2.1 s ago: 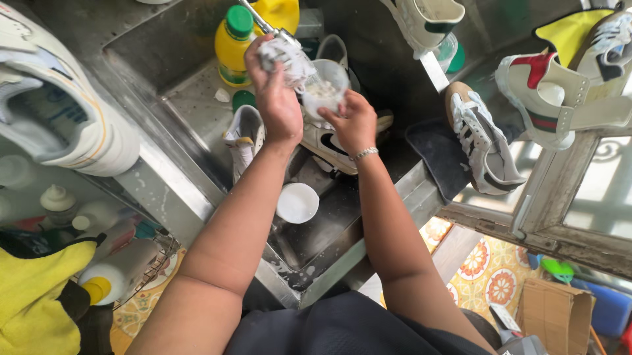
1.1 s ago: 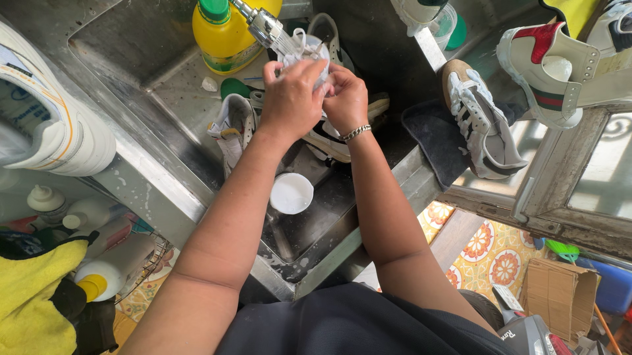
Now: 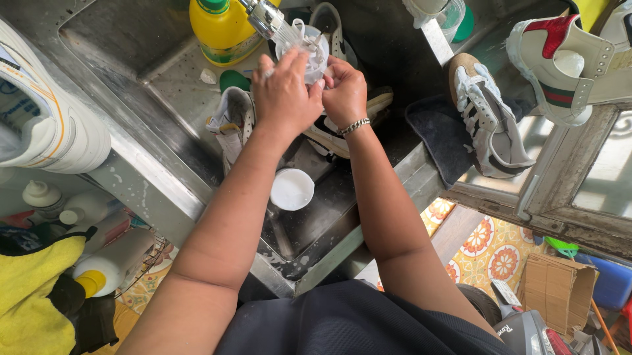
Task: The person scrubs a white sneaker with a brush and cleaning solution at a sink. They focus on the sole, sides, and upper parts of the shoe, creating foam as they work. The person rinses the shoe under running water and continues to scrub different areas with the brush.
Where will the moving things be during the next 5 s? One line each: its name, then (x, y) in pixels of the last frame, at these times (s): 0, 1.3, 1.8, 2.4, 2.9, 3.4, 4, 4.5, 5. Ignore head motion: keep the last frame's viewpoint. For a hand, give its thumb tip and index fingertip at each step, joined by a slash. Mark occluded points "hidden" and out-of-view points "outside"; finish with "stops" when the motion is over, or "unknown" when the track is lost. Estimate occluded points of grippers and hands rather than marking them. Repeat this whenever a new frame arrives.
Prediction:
bundle of white shoelaces: (304, 44) outside outside hidden hidden hidden hidden hidden hidden
translucent plastic cup: (307, 57) outside outside hidden hidden hidden (20, 0) (20, 0) hidden
white low-top sneaker with black swoosh and sole: (326, 136) (326, 136) (326, 136) (326, 136) (326, 136) (301, 108) (310, 75) (341, 77) (309, 111)
chrome flexible faucet sprayer: (265, 18) (265, 18) (265, 18) (265, 18) (265, 18) (265, 18) (261, 24) (242, 28) hidden
left hand: (320, 82)/(305, 53) (262, 49)/(271, 63) (254, 46)/(266, 58) (218, 45)/(225, 47) (234, 50)/(240, 58) (238, 48)/(240, 57) (253, 2)/outside outside unknown
right hand: (318, 83)/(330, 90) (64, 31)/(90, 25) (7, 35)/outside outside (296, 77)/(309, 87) (301, 130)/(305, 92) (311, 94)/(310, 62) (356, 101)/(345, 64) (328, 121)/(307, 73)

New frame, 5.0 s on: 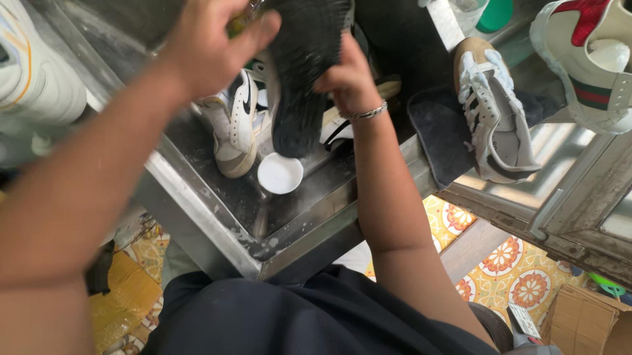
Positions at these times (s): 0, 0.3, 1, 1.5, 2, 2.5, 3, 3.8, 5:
white low-top sneaker with black swoosh and sole: (304, 71) (175, 184) (68, 342) outside outside outside outside outside outside
round-headed pale blue scrub brush: (278, 88) (279, 89) (280, 89) (268, 127) (295, 147) (340, 181) (327, 217) (293, 211) (271, 223)
right hand: (324, 85)/(308, 32) (254, 125)/(224, 93) (287, 97)/(295, 69) (285, 147)/(280, 112) (299, 200)/(296, 184) (332, 217)/(347, 195) (318, 252)/(339, 233) (296, 245)/(310, 223) (283, 257)/(303, 233)

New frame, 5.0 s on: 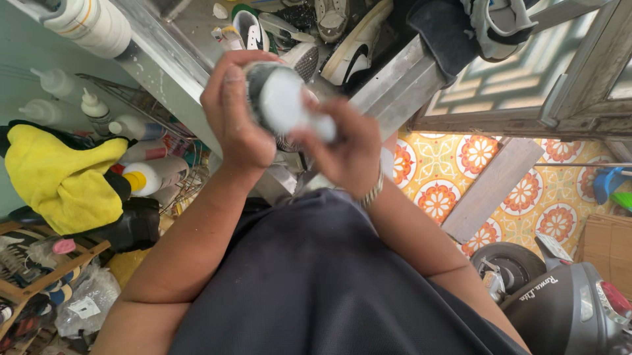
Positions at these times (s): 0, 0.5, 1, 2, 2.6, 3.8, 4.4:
white low-top sneaker with black swoosh and sole: (269, 106) (322, 105) (334, 115) (285, 124) (253, 161) (240, 131) (236, 133)
round-headed pale blue scrub brush: (288, 105) (351, 81) (372, 85) (316, 121) (289, 142) (272, 164) (262, 175)
left hand: (229, 74)/(272, 68) (355, 123)/(337, 64) (348, 131)/(342, 78) (323, 147)/(306, 77) (276, 178)/(257, 124) (261, 187)/(236, 152) (248, 188)/(219, 154)
right hand: (304, 125)/(318, 98) (356, 114)/(372, 84) (367, 122)/(384, 95) (327, 136)/(347, 114) (305, 163)/(313, 137) (283, 181)/(291, 159) (282, 178)/(284, 156)

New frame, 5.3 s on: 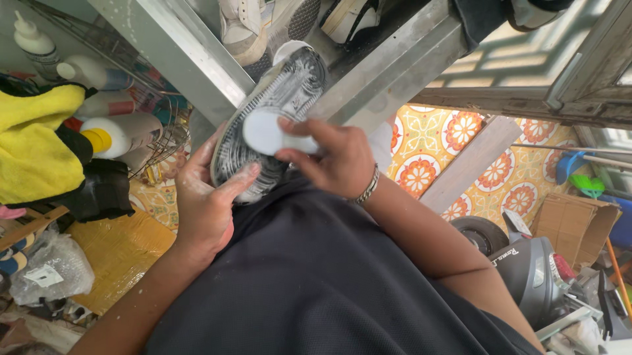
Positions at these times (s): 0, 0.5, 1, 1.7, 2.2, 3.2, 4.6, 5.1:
white low-top sneaker with black swoosh and sole: (269, 120) (242, 110) (252, 118) (278, 129) (286, 126) (278, 131) (287, 126) (282, 128)
round-headed pale blue scrub brush: (272, 132) (300, 73) (326, 21) (302, 102) (347, 56) (316, 81) (310, 109) (317, 78)
left hand: (252, 167)/(237, 124) (214, 168)/(205, 138) (235, 169)/(218, 127) (270, 166)/(258, 114) (276, 168)/(261, 113) (277, 165)/(261, 110) (280, 165)/(266, 107) (280, 164)/(265, 105)
right hand: (299, 137)/(306, 109) (319, 64)/(318, 55) (342, 56)/(340, 20) (328, 110)/(337, 87) (338, 87)/(348, 64) (330, 101)/(337, 78) (330, 119)/(336, 97) (329, 100)/(338, 76)

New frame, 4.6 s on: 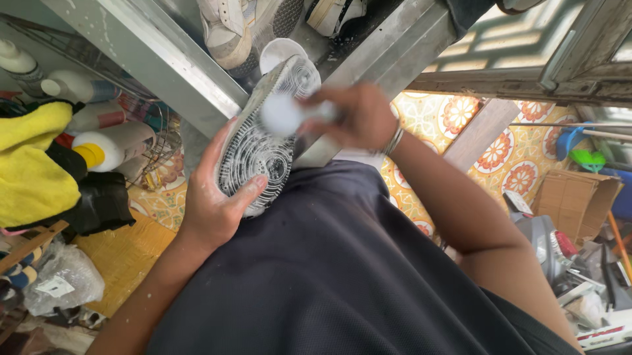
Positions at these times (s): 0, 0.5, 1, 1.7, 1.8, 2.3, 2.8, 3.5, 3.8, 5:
white low-top sneaker with black swoosh and sole: (265, 138) (260, 140) (266, 130) (266, 126) (264, 124) (266, 132) (271, 135) (168, 82) stops
round-headed pale blue scrub brush: (288, 114) (292, 82) (299, 90) (297, 124) (279, 172) (290, 139) (304, 97) outside outside hidden
left hand: (262, 178)/(241, 120) (263, 177)/(240, 119) (276, 174)/(238, 114) (277, 183)/(237, 110) (269, 180)/(236, 107) (267, 183)/(237, 109) (276, 188)/(244, 114) (151, 139)/(133, 82) (150, 138)/(124, 87) (144, 128)/(128, 84)
right hand: (310, 123)/(314, 99) (307, 103)/(313, 77) (301, 121)/(303, 95) (314, 146)/(313, 120) (312, 163)/(309, 136) (311, 150)/(314, 125) (303, 134)/(307, 107) outside outside outside

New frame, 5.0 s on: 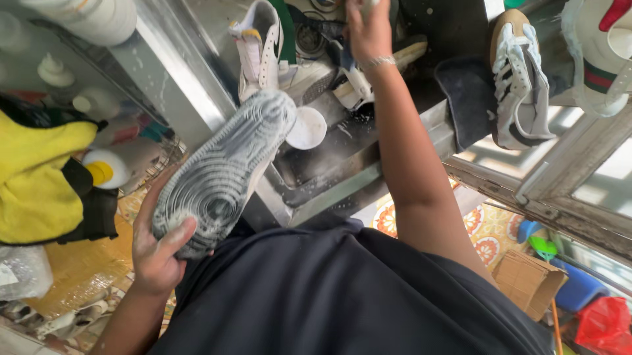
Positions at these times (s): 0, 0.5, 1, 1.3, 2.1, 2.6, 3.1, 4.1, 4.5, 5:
white low-top sneaker with black swoosh and sole: (223, 176) (239, 226) (238, 241) (274, 245) (309, 245) (311, 240) (307, 240) stops
narrow white scrub brush with dark bristles: (367, 8) (346, 80) (327, 147) (369, 167) (342, 207) (321, 225) (314, 223) (361, 174) (334, 198) (353, 194)
left hand: (190, 223)/(182, 170) (213, 269)/(201, 210) (211, 282)/(199, 231) (251, 281)/(244, 227) (308, 280)/(286, 221) (304, 280)/(287, 220) (295, 284)/(284, 218) (288, 286)/(283, 221) (288, 282)/(281, 217) (294, 285)/(285, 216)
right hand: (351, 4)/(352, 9) (313, 129)/(306, 123) (344, 158)/(334, 142) (396, 206)/(386, 179) (343, 236)/(337, 214) (336, 248)/(328, 230) (341, 233)/(334, 218) (354, 206)/(353, 193) (350, 222)/(346, 198) (349, 226)/(349, 202)

